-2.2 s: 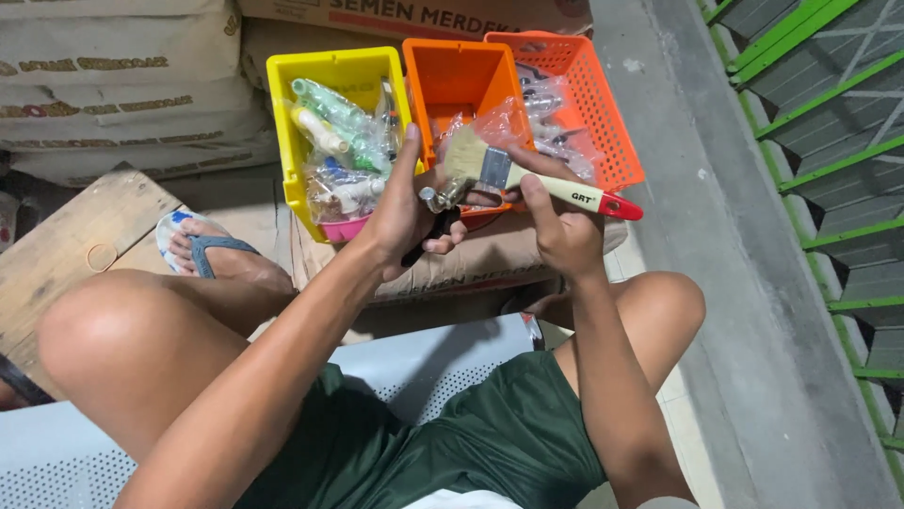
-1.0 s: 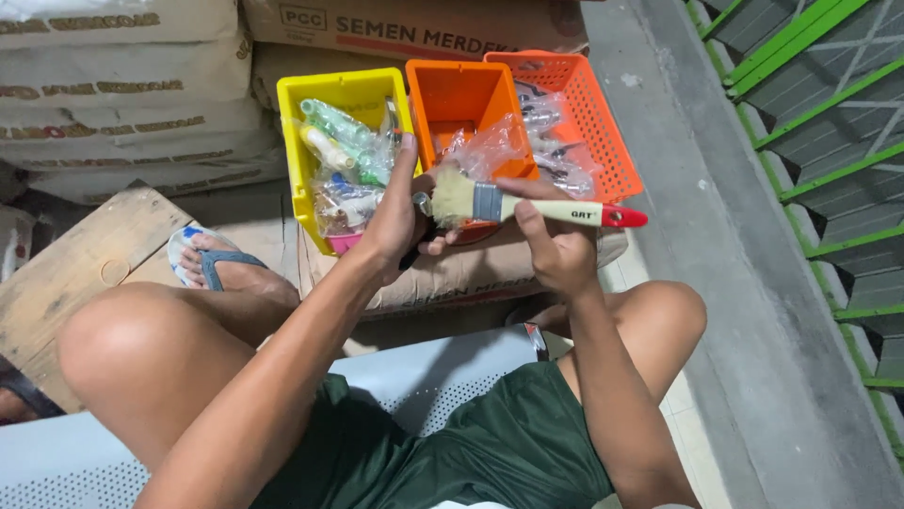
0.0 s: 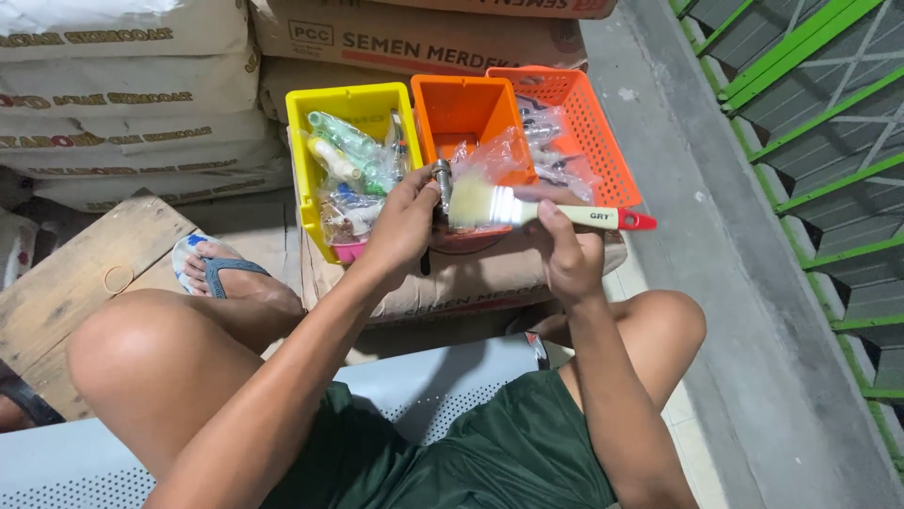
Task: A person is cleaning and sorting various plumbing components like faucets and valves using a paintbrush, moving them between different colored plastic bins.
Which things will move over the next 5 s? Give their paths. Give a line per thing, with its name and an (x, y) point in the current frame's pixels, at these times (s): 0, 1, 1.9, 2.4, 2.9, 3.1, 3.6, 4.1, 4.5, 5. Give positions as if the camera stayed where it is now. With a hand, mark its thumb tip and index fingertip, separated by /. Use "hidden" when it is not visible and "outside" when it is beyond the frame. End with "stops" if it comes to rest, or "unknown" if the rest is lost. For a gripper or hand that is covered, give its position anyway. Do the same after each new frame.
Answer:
paintbrush with cream and red handle: (548, 212) (542, 205) (551, 215) (543, 210) (534, 230) (544, 214) (525, 246) (521, 237) (508, 265) (517, 233)
metal faucet with black lever: (441, 198) (438, 217) (440, 230) (440, 211) (433, 213) (434, 202) (423, 192) (414, 190) stops
left hand: (427, 186)/(437, 171) (457, 166)/(467, 186) (455, 179)/(484, 189) (428, 159)/(465, 185) (449, 182)/(459, 177) (441, 185)/(456, 173) (429, 166)/(447, 162) (409, 156)/(456, 174) (410, 156)/(463, 183) (405, 148)/(439, 166)
right hand: (542, 206)/(519, 191) (532, 206)/(524, 165) (551, 210)/(535, 181) (529, 210)/(521, 173) (523, 224)/(511, 188) (532, 213)/(519, 179) (513, 234)/(488, 205) (503, 240)/(485, 209) (493, 261)/(466, 236) (498, 234)/(480, 203)

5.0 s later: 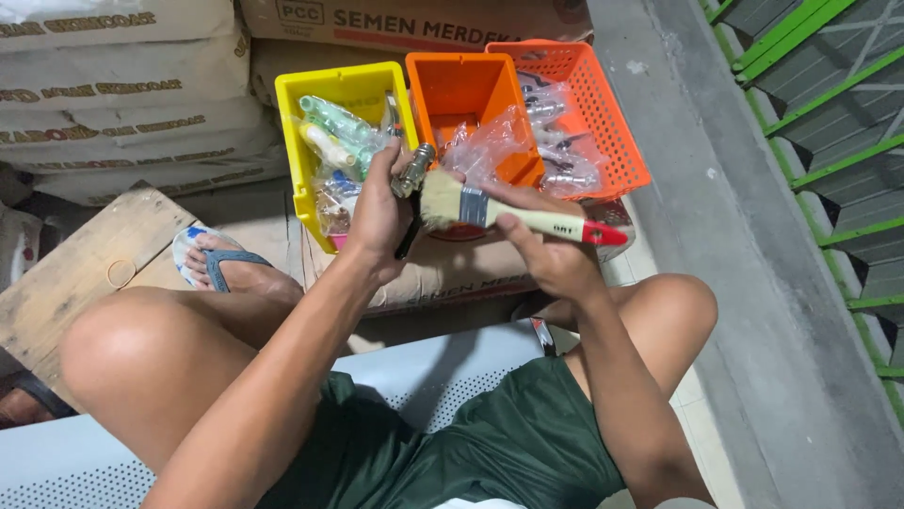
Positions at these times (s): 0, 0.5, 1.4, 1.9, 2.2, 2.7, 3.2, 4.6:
paintbrush with cream and red handle: (520, 218) (514, 223) (511, 226) (518, 205) (525, 201) (545, 186) (548, 200) (500, 240)
metal faucet with black lever: (412, 177) (419, 173) (405, 173) (409, 174) (417, 173) (436, 197) (449, 226) (416, 177)
left hand: (400, 129)/(438, 147) (395, 140)/(437, 158) (401, 143)/(407, 134) (410, 146)/(418, 136) (412, 149)/(424, 141) (428, 164)/(443, 158) (434, 149)/(474, 171) (396, 141)/(417, 146)
right hand: (500, 219)/(481, 186) (494, 223)/(474, 192) (483, 223)/(486, 177) (497, 204)/(487, 171) (508, 201)/(495, 172) (532, 180)/(519, 154) (545, 187)/(524, 163) (495, 234)/(479, 201)

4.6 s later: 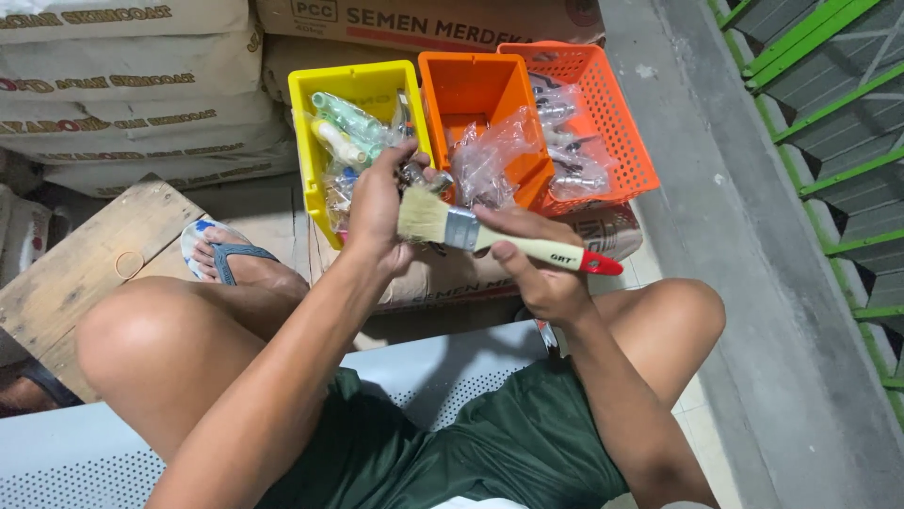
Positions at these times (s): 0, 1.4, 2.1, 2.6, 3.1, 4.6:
paintbrush with cream and red handle: (507, 242) (540, 211) (540, 231) (528, 216) (533, 214) (552, 212)
metal faucet with black lever: (424, 178) (426, 208) (426, 207) (413, 164) (419, 150) (433, 193)
left hand: (405, 143)/(425, 148) (399, 129)/(447, 164) (401, 132)/(471, 168) (411, 140)/(422, 136) (437, 148)/(436, 129) (426, 146)/(466, 183)
right hand: (502, 236)/(488, 203) (523, 215)/(514, 181) (525, 225)/(508, 197) (505, 214)/(492, 183) (524, 206)/(517, 167) (552, 198)/(528, 182)

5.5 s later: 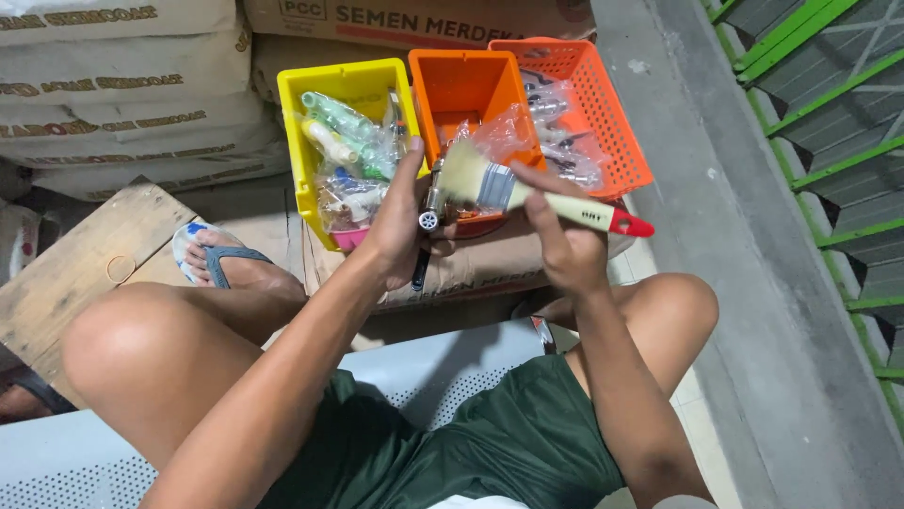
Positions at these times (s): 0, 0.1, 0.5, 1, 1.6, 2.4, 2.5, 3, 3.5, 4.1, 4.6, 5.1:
paintbrush with cream and red handle: (545, 199) (531, 230) (538, 211) (538, 210) (549, 199) (538, 238) (547, 212) (549, 230) (552, 208) (457, 177) (374, 142) (376, 146)
metal faucet with black lever: (434, 202) (428, 216) (439, 227) (444, 221) (445, 214) (463, 202) (450, 230) (441, 197) (436, 203) (283, 77) (254, 80) (396, 116)
left hand: (423, 131)/(457, 175) (421, 131)/(450, 167) (419, 125)/(466, 177) (413, 138)/(462, 187) (411, 139)/(464, 189) (413, 133)/(461, 180) (413, 134)/(466, 185) (409, 116)/(446, 167) (413, 121)/(452, 172) (254, 58)/(283, 47) (218, 57)/(245, 45) (372, 97)/(380, 87)
right hand: (529, 198)/(512, 172) (522, 219)/(498, 198) (515, 215)/(502, 188) (528, 207)/(510, 179) (532, 202)/(518, 171) (527, 230)/(503, 207) (536, 217)/(514, 190) (533, 221)/(518, 196) (534, 222)/(515, 203) (446, 181)/(430, 183) (373, 143)/(384, 131) (441, 129)/(430, 101)

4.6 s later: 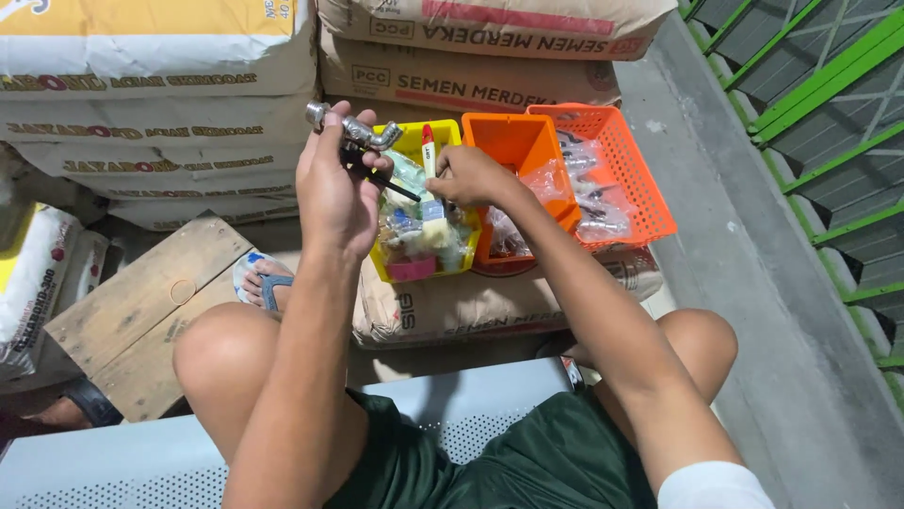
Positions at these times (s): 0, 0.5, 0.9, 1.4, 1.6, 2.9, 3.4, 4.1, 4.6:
paintbrush with cream and red handle: (431, 187) (442, 190) (454, 193) stops
metal faucet with black lever: (353, 136) (459, 167) (572, 190) (642, 180) (647, 186) (595, 226) (566, 259) (596, 249) (610, 229)
clear plastic bag: (537, 188) (537, 188) (544, 220) (547, 194) (566, 179) (542, 209) (531, 249) (543, 234) (542, 205)
left hand: (332, 118)/(348, 109) (443, 151)/(447, 143) (531, 216)/(538, 192) (533, 196)/(533, 193) (559, 169)/(552, 174) (513, 225)/(517, 221) (517, 243)/(548, 216) (551, 271)/(526, 180) (507, 229)/(514, 167)
right hand: (429, 188)/(438, 178) (498, 179)/(486, 155) (599, 196)/(595, 197) (661, 190)/(662, 198) (679, 192)/(679, 204) (556, 216)/(581, 183) (535, 251)/(538, 253) (568, 238)/(566, 241) (580, 235)/(583, 201)

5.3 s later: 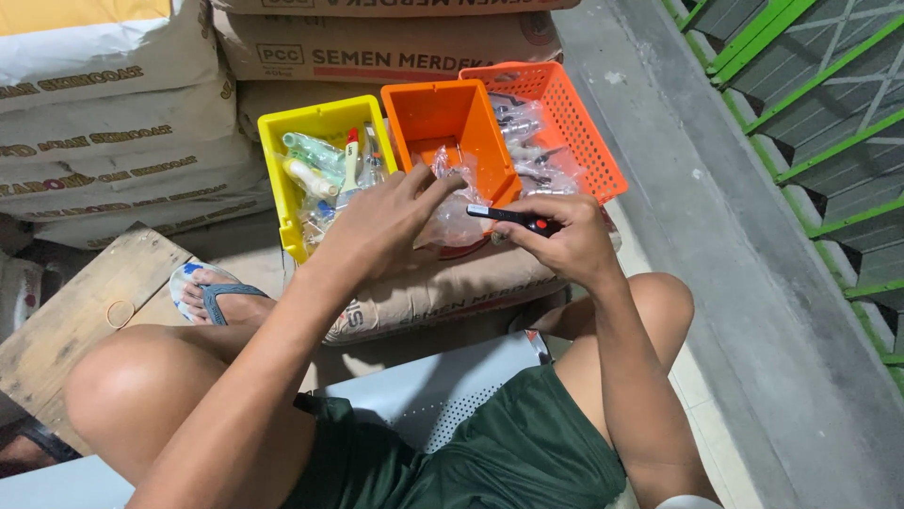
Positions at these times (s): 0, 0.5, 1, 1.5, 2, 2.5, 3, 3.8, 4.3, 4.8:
metal faucet with black lever: (534, 223) (527, 229) (530, 202) (500, 212) (506, 206) (539, 189) (514, 212) (478, 216) (480, 198) (498, 181)
clear plastic bag: (452, 216) (460, 222) (467, 231) (450, 218) (451, 216) (459, 188) (455, 224) (450, 231) (455, 223) (465, 212)
left hand: (425, 244)/(457, 179) (461, 257)/(470, 190) (469, 264)/(479, 189) (465, 237)/(468, 184) (439, 198)/(430, 184) (425, 187)/(421, 176) (434, 190)/(430, 177) (451, 202)/(446, 195) (457, 178)/(455, 168) (476, 167)/(473, 161)
right hand: (495, 228)/(494, 215) (495, 239)/(497, 221) (514, 211)/(534, 181) (488, 216)/(504, 187) (489, 207)/(512, 183) (529, 190)/(556, 169) (496, 219)/(527, 193) (461, 224)/(475, 196) (471, 205)/(482, 176) (492, 179)/(498, 159)

